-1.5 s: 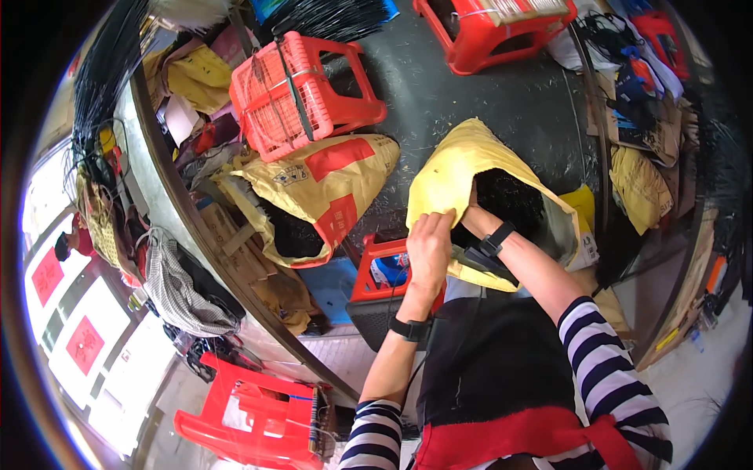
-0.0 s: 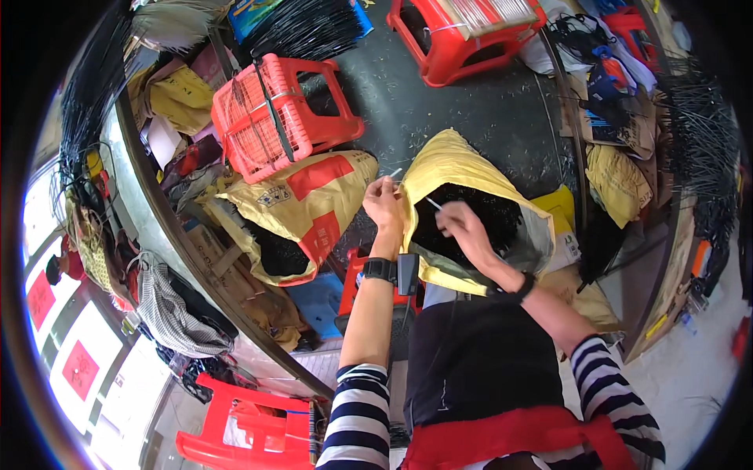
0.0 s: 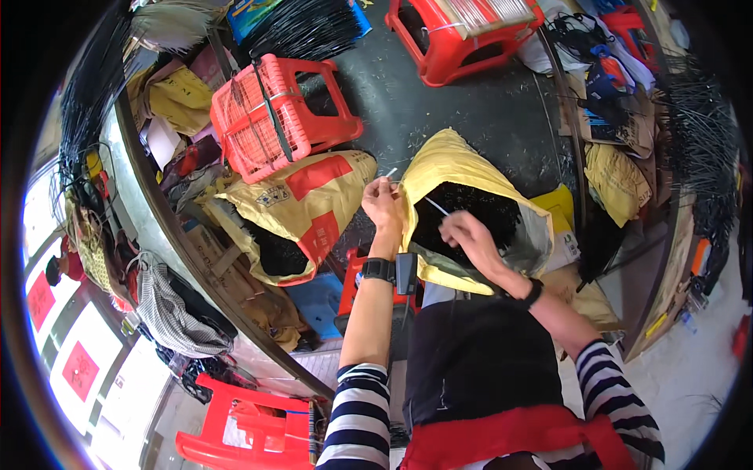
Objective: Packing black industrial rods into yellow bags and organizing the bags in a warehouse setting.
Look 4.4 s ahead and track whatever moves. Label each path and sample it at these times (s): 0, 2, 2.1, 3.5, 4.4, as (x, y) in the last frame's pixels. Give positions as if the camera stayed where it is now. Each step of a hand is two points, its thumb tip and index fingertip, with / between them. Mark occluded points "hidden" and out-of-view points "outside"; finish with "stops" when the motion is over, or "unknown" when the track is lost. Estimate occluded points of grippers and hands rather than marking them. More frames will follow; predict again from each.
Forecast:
white tying string: (431, 202) (452, 219) (445, 223) (459, 229) (483, 255)
left hand: (386, 176)/(389, 178) (450, 226)/(451, 217) (450, 229)/(448, 221) (405, 193)/(369, 175) (470, 234)/(478, 242)
right hand: (451, 227)/(446, 225) (463, 225)/(460, 234) (457, 224)/(454, 230) (535, 254)/(521, 250) (503, 273)/(505, 283)

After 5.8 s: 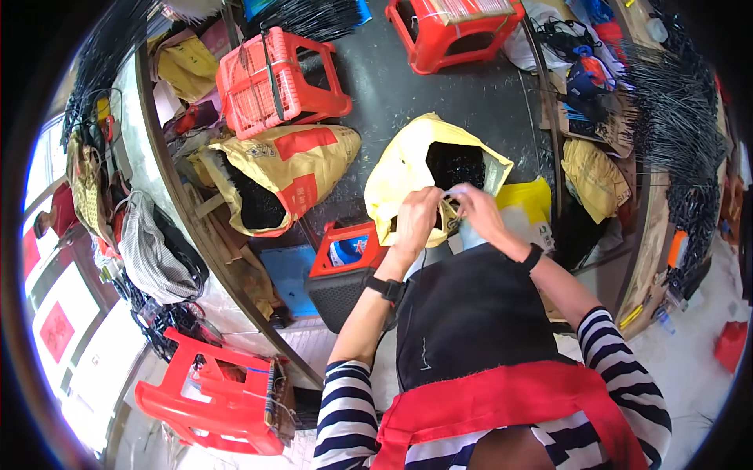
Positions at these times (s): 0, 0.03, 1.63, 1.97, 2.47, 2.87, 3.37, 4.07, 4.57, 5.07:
plain yellow woven sack of black rods: (433, 176) (431, 175) (441, 172) (435, 169) (432, 167) (427, 169) (426, 173) (420, 179) stops
white tying string: (447, 197) (449, 197) (443, 219) (429, 211) (442, 211) (438, 210) (444, 226) (436, 208) (447, 218) (439, 211)
left hand: (437, 199)/(437, 197) (438, 205)/(437, 202) (435, 221)/(434, 230) (386, 200)/(391, 209) (449, 230)/(430, 209) (433, 221)/(432, 211) (436, 228)/(433, 217) (429, 217)/(425, 208) (438, 218)/(432, 200) (435, 218)/(436, 208)
right hand: (460, 201)/(452, 190) (464, 197)/(455, 185) (449, 241)/(453, 246) (464, 229)/(470, 237) (460, 217)/(449, 198) (465, 202)/(438, 189) (465, 198)/(459, 193) (454, 188)/(460, 185) (451, 182)/(459, 180) (451, 196)/(444, 190)

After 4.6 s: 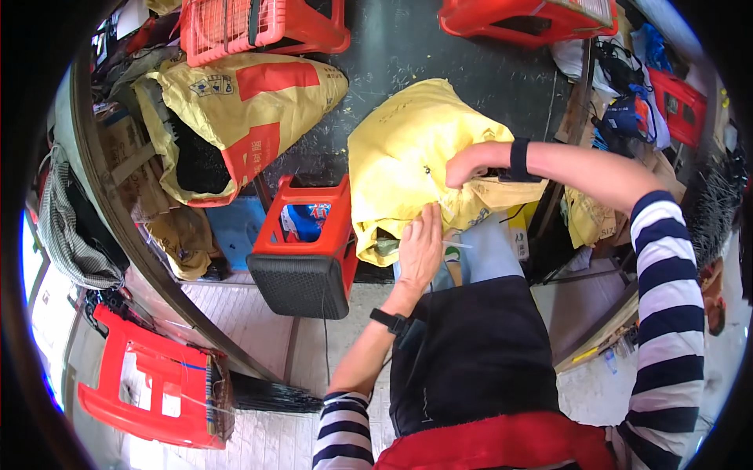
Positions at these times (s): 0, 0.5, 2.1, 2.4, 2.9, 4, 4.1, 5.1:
plain yellow woven sack of black rods: (429, 164) (424, 167) (441, 160) (449, 158) (467, 156) (452, 148) (458, 148) (454, 165)
white tying string: (447, 235) (443, 223) (437, 212) (424, 192) (439, 217) (419, 192) (428, 193) (423, 200)
left hand: (436, 230)/(435, 208) (429, 226)/(433, 213) (434, 162)/(431, 176) (420, 140)/(413, 157) (443, 218)/(435, 230) (397, 150)/(390, 158) (406, 156)/(400, 165) (455, 208)/(459, 216)
right hand: (462, 187)/(469, 184) (466, 215)/(459, 204) (443, 230)/(446, 236) (442, 237)/(456, 237) (464, 277)/(479, 279) (472, 257)/(480, 256) (475, 262)/(484, 262) (476, 242)/(472, 237)

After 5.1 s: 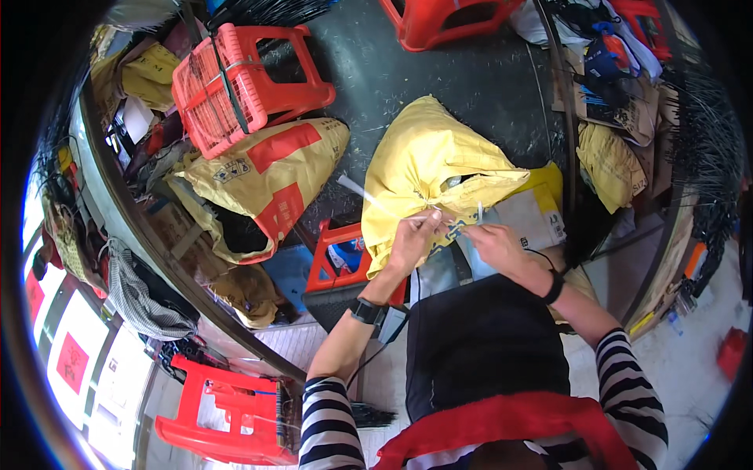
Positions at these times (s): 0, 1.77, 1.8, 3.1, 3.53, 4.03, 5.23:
white tying string: (424, 214) (419, 204) (410, 198) stops
left hand: (440, 216)/(450, 220) (345, 206)/(350, 213) (334, 212)/(339, 217) (465, 180)/(465, 168) (477, 202)/(458, 176) (473, 179)/(472, 167) (477, 165)/(473, 140)
right hand: (475, 239)/(470, 235) (522, 238)/(525, 236) (527, 240)/(530, 237) (508, 177)/(510, 172) (484, 162)/(495, 167) (508, 154)/(502, 147) (503, 162)/(497, 144)

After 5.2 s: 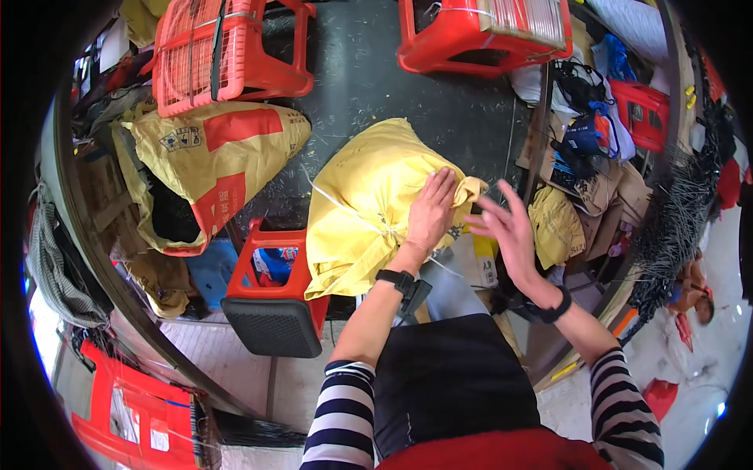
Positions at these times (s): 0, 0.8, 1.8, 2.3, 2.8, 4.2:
plain yellow woven sack of black rods: (382, 202) (386, 205) (383, 201) (389, 203) (382, 208) (403, 208)
white tying string: (379, 227) (379, 227) (391, 232) (395, 228) (380, 231) (395, 199)
left hand: (451, 207)/(457, 182) (452, 222)/(470, 223) (454, 199)/(463, 208) (451, 205)/(461, 212) (442, 250)/(439, 242) (456, 171)/(436, 161)
right hand: (488, 215)/(486, 195) (462, 211)/(471, 221) (461, 270)/(452, 276) (465, 173)/(466, 184) (416, 221)/(417, 219) (399, 220)/(401, 216)

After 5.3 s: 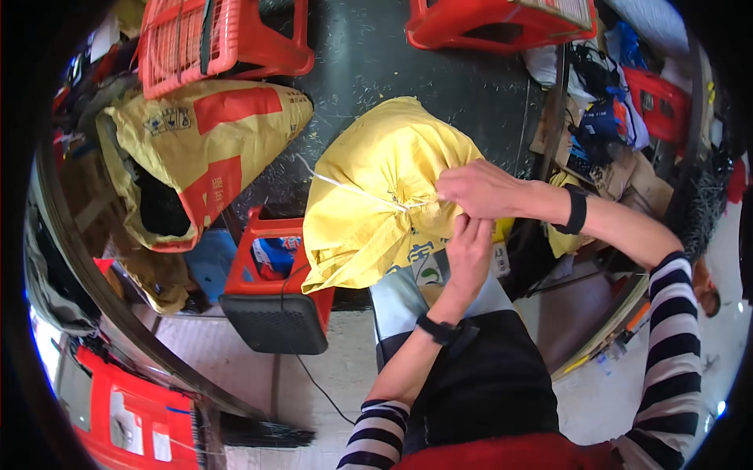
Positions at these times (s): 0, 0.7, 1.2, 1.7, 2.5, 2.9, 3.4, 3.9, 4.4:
plain yellow woven sack of black rods: (388, 190) (386, 192) (390, 188) (382, 191) (374, 194) (375, 193) (378, 193) (372, 196) (382, 185)
white tying string: (398, 207) (391, 193) (391, 195) (380, 198) (388, 194) (388, 196) (388, 199) (388, 201) (393, 195)
left hand: (483, 227)/(488, 209) (436, 205)/(435, 197) (434, 203)/(430, 199) (436, 199)/(430, 197) (448, 183)/(434, 181) (443, 190)/(432, 187) (432, 198)/(431, 179) (430, 192)/(431, 181) (433, 189)/(429, 188)
right hand: (453, 197)/(457, 190) (468, 212)/(464, 207) (460, 214)/(457, 210) (460, 209)/(456, 207) (447, 185)/(443, 181) (432, 183)/(430, 181) (423, 177)/(419, 173) (415, 174)/(414, 169) (475, 214)/(466, 204)

